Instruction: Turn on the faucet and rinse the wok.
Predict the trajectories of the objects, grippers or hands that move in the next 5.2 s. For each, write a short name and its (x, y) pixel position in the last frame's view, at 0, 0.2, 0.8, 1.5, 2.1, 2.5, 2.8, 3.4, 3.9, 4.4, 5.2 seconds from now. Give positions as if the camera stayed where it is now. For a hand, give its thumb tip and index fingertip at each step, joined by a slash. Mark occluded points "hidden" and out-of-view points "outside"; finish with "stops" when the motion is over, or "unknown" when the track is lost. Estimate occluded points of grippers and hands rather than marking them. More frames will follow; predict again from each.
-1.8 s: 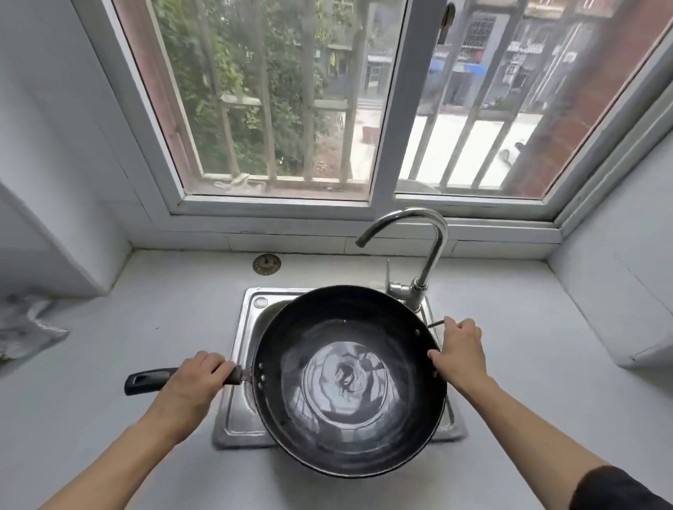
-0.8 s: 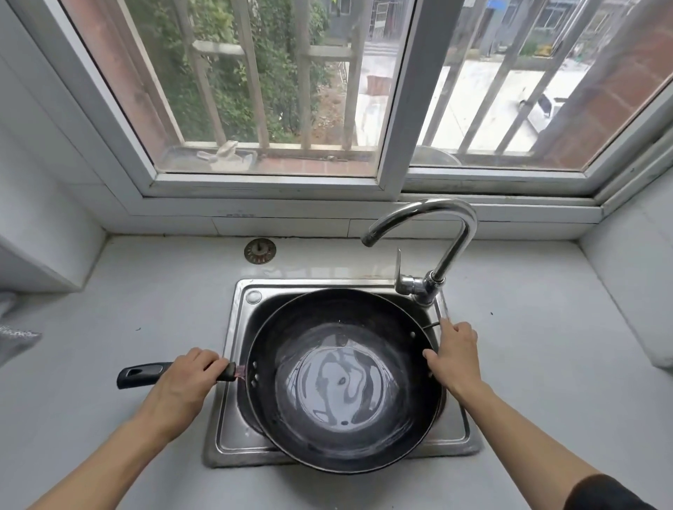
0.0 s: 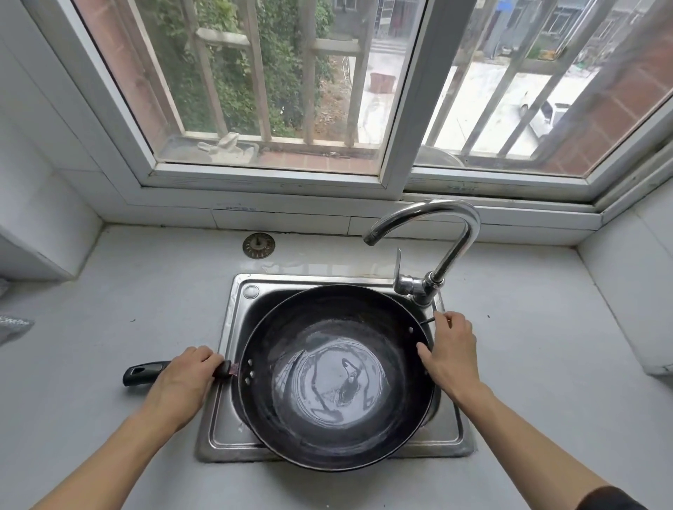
black wok with long handle: (336, 378) (334, 378) (336, 381) (339, 381) (339, 380) (340, 380) (339, 380) (335, 377) (338, 377) (330, 377) (293, 350)
left hand: (208, 378)/(222, 365) (213, 373)/(223, 363) (210, 375)/(222, 363) (210, 374)/(221, 364) (211, 372)/(221, 362) (210, 373)/(221, 362) (209, 376)/(219, 365) (235, 375)/(239, 358) (233, 372)/(236, 362) (211, 369)/(221, 360) (162, 345)/(174, 337)
right hand: (421, 345)/(436, 320) (418, 343)/(430, 316) (390, 282)/(401, 252) (401, 285)/(398, 256) (401, 292)/(392, 260) (401, 287)/(392, 262) (391, 289)/(392, 258) (412, 383)/(409, 317) (438, 375)/(423, 336) (421, 382)/(407, 343) (384, 369)/(382, 324)

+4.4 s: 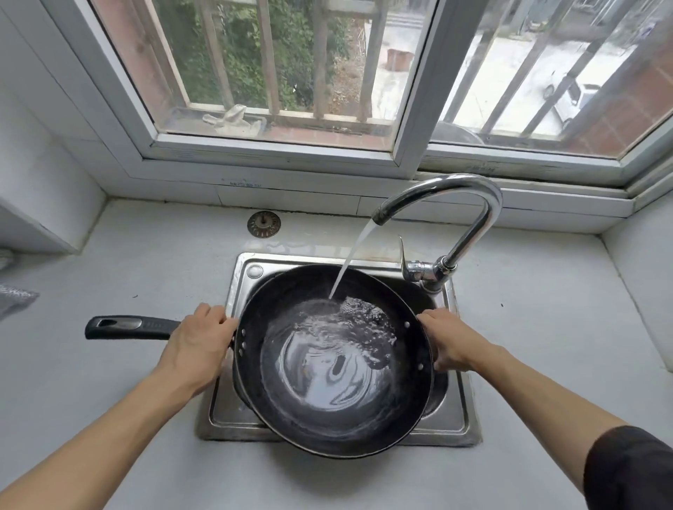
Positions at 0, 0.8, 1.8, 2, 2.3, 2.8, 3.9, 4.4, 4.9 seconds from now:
black wok with long handle: (333, 361) (295, 332) (328, 280) (338, 279) (353, 280) (385, 289) (336, 289) (273, 281) (249, 284)
left hand: (211, 348)/(222, 339) (160, 322)/(172, 315) (209, 286)/(216, 277) (223, 283)/(229, 277) (241, 287)/(246, 276) (270, 291)/(277, 281) (223, 277)/(233, 269) (148, 270)/(158, 260) (109, 283)/(123, 272)
right hand: (427, 370)/(415, 330) (389, 356)/(389, 309) (430, 304)/(436, 265) (440, 308)/(450, 263) (471, 316)/(467, 267) (511, 334)/(507, 277) (433, 344)/(446, 288) (377, 324)/(383, 276) (353, 312)/(357, 264)

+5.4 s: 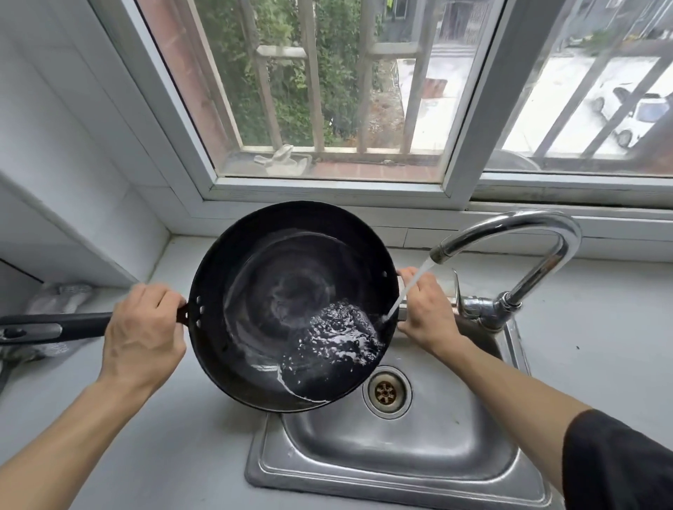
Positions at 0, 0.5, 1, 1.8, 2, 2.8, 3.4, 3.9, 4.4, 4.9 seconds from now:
black wok with long handle: (293, 306) (306, 334) (363, 385) (455, 403) (468, 400) (477, 375) (425, 413) (373, 432) (372, 429) (368, 417)
left hand: (165, 328)/(175, 313) (173, 346)/(186, 330) (238, 365)/(247, 358) (321, 361)/(333, 353) (335, 353)/(346, 345) (348, 318)/(352, 316) (305, 351)/(310, 347) (250, 373)/(258, 375) (255, 373)/(263, 377) (247, 365)/(252, 372)
right hand: (391, 322)/(397, 280) (409, 362)/(410, 303) (483, 416)/(470, 348) (625, 472)/(606, 380) (649, 474)/(631, 388) (654, 476)/(657, 391) (581, 486)/(571, 406) (537, 483)/(551, 448) (537, 452)/(565, 442) (523, 415)/(546, 411)

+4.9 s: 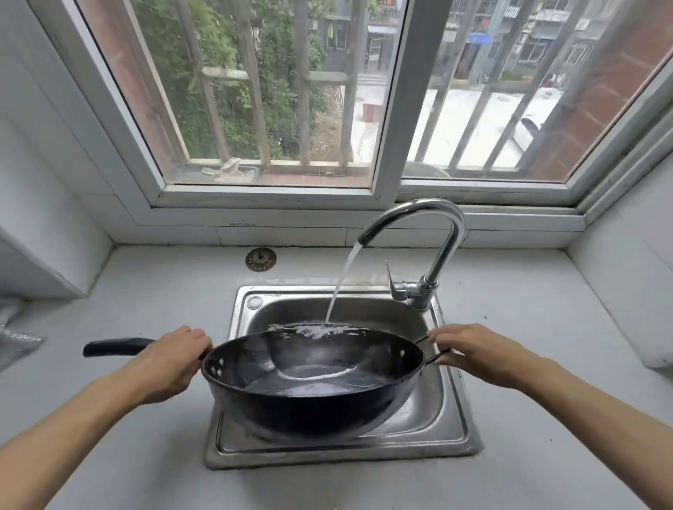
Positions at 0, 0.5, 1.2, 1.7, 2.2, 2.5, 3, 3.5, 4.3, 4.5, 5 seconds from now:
black wok with long handle: (314, 382) (322, 382) (320, 356) (315, 354) (320, 347) (324, 345) (339, 328) (359, 326) (359, 326) (342, 326) (305, 322)
left hand: (201, 353)/(207, 359) (199, 380)/(209, 369) (199, 376)/(204, 358) (192, 374)/(200, 353) (203, 370)/(206, 350) (214, 364)/(217, 346) (234, 340)/(237, 322) (256, 324)/(261, 307) (256, 319)/(257, 307) (234, 332)/(238, 315) (195, 350)/(197, 330)
right hand: (433, 358)/(452, 356) (444, 353)/(442, 345) (436, 337)/(442, 332) (427, 342)/(437, 336) (425, 331)/(436, 330) (423, 327)/(435, 328) (436, 321)/(446, 321) (457, 331)/(465, 332) (458, 337)/(467, 335) (442, 329)/(449, 326) (405, 308)/(414, 304)

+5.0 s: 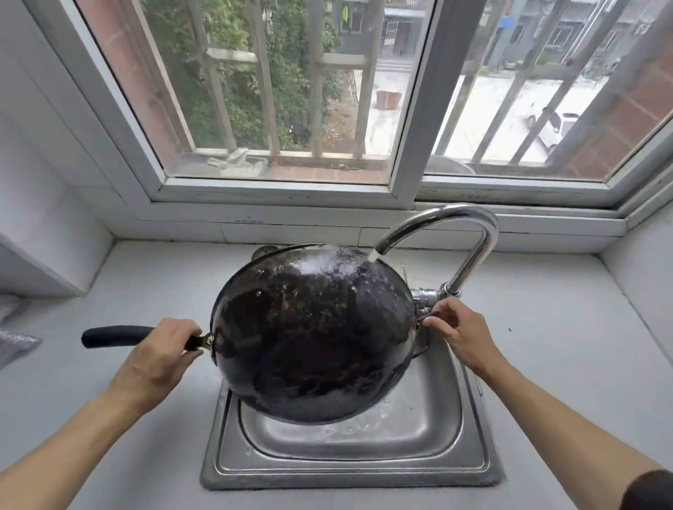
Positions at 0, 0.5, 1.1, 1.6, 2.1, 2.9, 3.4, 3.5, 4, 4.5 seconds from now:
black wok with long handle: (313, 333) (307, 323) (331, 318) (363, 314) (351, 319) (338, 322) (360, 325) (356, 326) (338, 352) (331, 388)
left hand: (194, 361)/(196, 340) (192, 356)/(194, 333) (221, 337)/(223, 317) (253, 314)/(258, 296) (240, 319)/(247, 301) (223, 329)/(229, 311) (247, 325)/(251, 308) (243, 328)/(245, 312) (214, 360)/(218, 343) (199, 362)/(205, 348)
right hand: (423, 320)/(434, 316) (414, 302)/(425, 302) (435, 311)/(446, 309) (468, 320)/(479, 322) (458, 319)/(468, 324) (444, 315)/(455, 321) (467, 325)/(480, 332) (467, 325)/(480, 331) (456, 353)/(468, 349) (459, 375)/(463, 369)

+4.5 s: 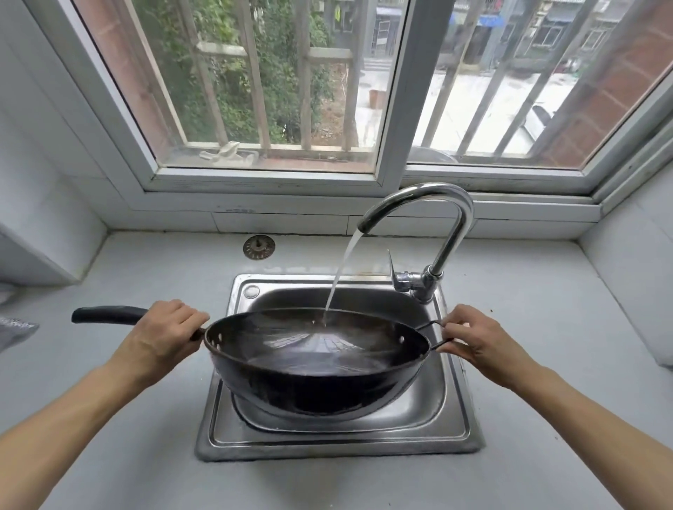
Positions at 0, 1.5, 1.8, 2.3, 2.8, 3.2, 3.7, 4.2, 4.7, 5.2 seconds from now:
black wok with long handle: (319, 361) (316, 362) (317, 363) (319, 327) (318, 343) (320, 342) (327, 322) (329, 304) (334, 298) (343, 298)
left hand: (193, 340)/(198, 326) (198, 358)/(213, 344) (202, 361)/(209, 347) (206, 343)/(206, 331) (192, 383)/(196, 360) (188, 372)/(195, 359) (197, 359)/(206, 347) (211, 329)/(211, 329) (214, 322)/(220, 315) (219, 304)/(232, 298)
right hand: (439, 347)/(443, 341) (422, 360)/(424, 331) (423, 363)/(407, 318) (421, 344)/(419, 303) (447, 334)/(427, 325) (436, 368)/(425, 342) (458, 349)/(433, 330) (462, 339)/(436, 315) (459, 335)/(436, 308) (462, 350)/(440, 318)

